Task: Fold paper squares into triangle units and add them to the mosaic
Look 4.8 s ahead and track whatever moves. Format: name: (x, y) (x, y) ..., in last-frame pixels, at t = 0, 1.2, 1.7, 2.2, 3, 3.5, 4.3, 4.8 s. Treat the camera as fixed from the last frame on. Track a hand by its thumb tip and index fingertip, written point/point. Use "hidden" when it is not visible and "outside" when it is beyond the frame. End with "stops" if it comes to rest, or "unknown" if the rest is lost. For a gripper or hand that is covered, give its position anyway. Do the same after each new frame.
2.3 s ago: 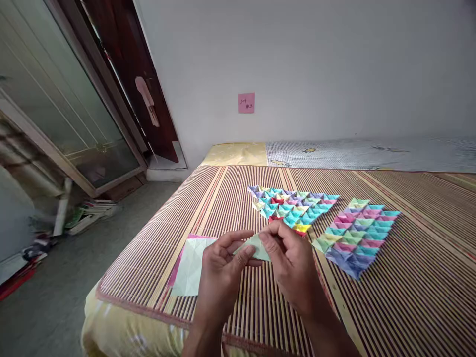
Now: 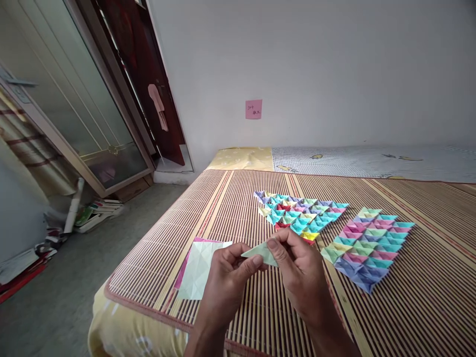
light green folded paper: (263, 254) (250, 246) (251, 246) (259, 246) (262, 243) (262, 246) (259, 248) (267, 251)
left hand: (268, 255)/(267, 265) (249, 241)/(244, 243) (247, 240)/(247, 239) (256, 242)/(253, 248) (260, 248)/(258, 235) (253, 253)/(257, 232) (251, 240)/(249, 231) (248, 239)/(256, 234)
right hand: (269, 237)/(270, 253) (255, 249)/(255, 256) (254, 250)/(254, 254) (261, 248)/(261, 254) (266, 244)/(262, 248) (268, 244)/(262, 240) (269, 244)/(257, 241) (268, 245)/(263, 245)

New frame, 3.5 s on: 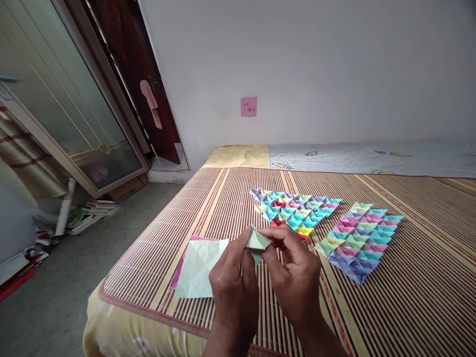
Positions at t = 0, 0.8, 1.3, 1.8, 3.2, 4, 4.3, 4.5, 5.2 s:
light green folded paper: (257, 243) (255, 245) (262, 248) (263, 257) (249, 249) (252, 260) (261, 255) (263, 258) (248, 253)
left hand: (249, 250)/(253, 229) (247, 237)/(245, 228) (244, 236)/(252, 231) (242, 238)/(243, 237) (247, 238)/(251, 243) (262, 250)/(256, 263) (274, 259)/(264, 266) (272, 257)/(266, 263) (243, 237)/(244, 247)
right hand: (263, 241)/(258, 237) (264, 241)/(252, 238) (264, 241)/(259, 241) (256, 250)/(256, 252) (261, 243)/(249, 232) (252, 242)/(250, 252) (261, 232)/(260, 244) (259, 235)/(259, 246) (257, 238)/(260, 258)

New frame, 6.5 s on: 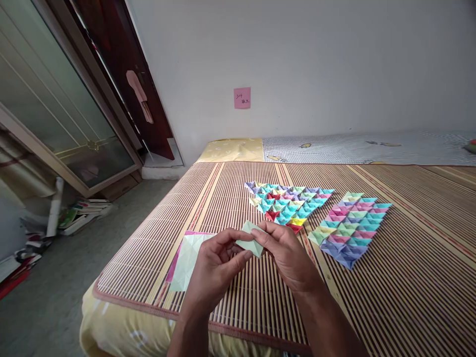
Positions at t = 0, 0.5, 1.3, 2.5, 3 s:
light green folded paper: (251, 238) (239, 234) (239, 235) (242, 240) (240, 246)
left hand: (254, 250)/(253, 240) (239, 246)/(238, 232) (239, 246)/(238, 231) (240, 235)/(240, 239) (240, 233)/(235, 233)
right hand: (250, 228)/(251, 243) (253, 239)/(243, 230) (247, 242)/(243, 230) (246, 236)/(246, 246) (244, 236)/(248, 248)

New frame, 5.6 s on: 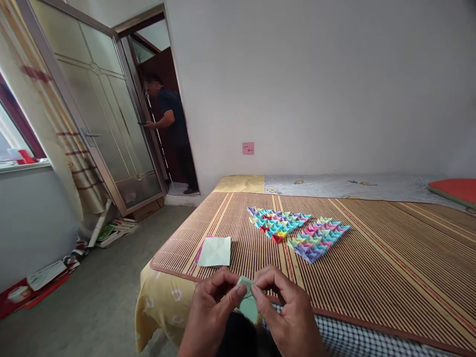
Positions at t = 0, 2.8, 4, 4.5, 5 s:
light green folded paper: (248, 299) hidden (225, 292) (232, 298) (246, 243)

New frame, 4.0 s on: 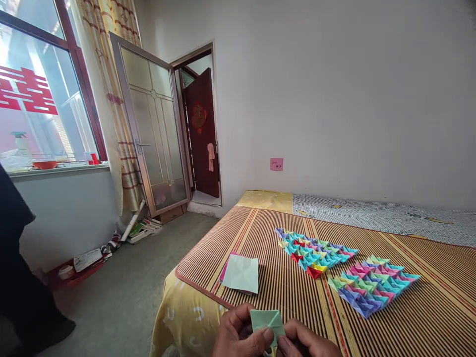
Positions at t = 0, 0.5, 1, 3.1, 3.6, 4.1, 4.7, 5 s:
light green folded paper: (267, 325) (273, 335) (286, 269) (278, 240) stops
left hand: (271, 332)/(265, 336) (282, 336)/(264, 342) (293, 268)/(284, 275) (276, 241)/(275, 244) (274, 240)/(273, 247) (274, 241)/(271, 246) (276, 241)/(274, 239) (276, 241)/(275, 239)

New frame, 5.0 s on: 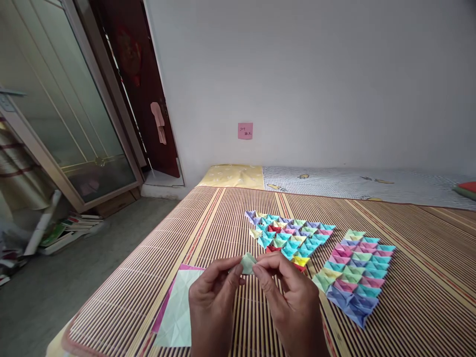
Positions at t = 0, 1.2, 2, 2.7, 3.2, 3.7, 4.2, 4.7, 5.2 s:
light green folded paper: (248, 264) (249, 278) (245, 293) (251, 292) (245, 282) (233, 267) (238, 270) (235, 263) (242, 266)
left hand: (245, 266)/(241, 260) (243, 266)/(243, 270) (248, 276)/(243, 284) (247, 288)/(249, 293) (244, 270)/(243, 281) (230, 259)/(229, 273) (231, 262)/(231, 278) (233, 262)/(232, 272) (239, 264)/(240, 276)
right hand: (258, 265)/(255, 273) (247, 277)/(248, 280) unknown

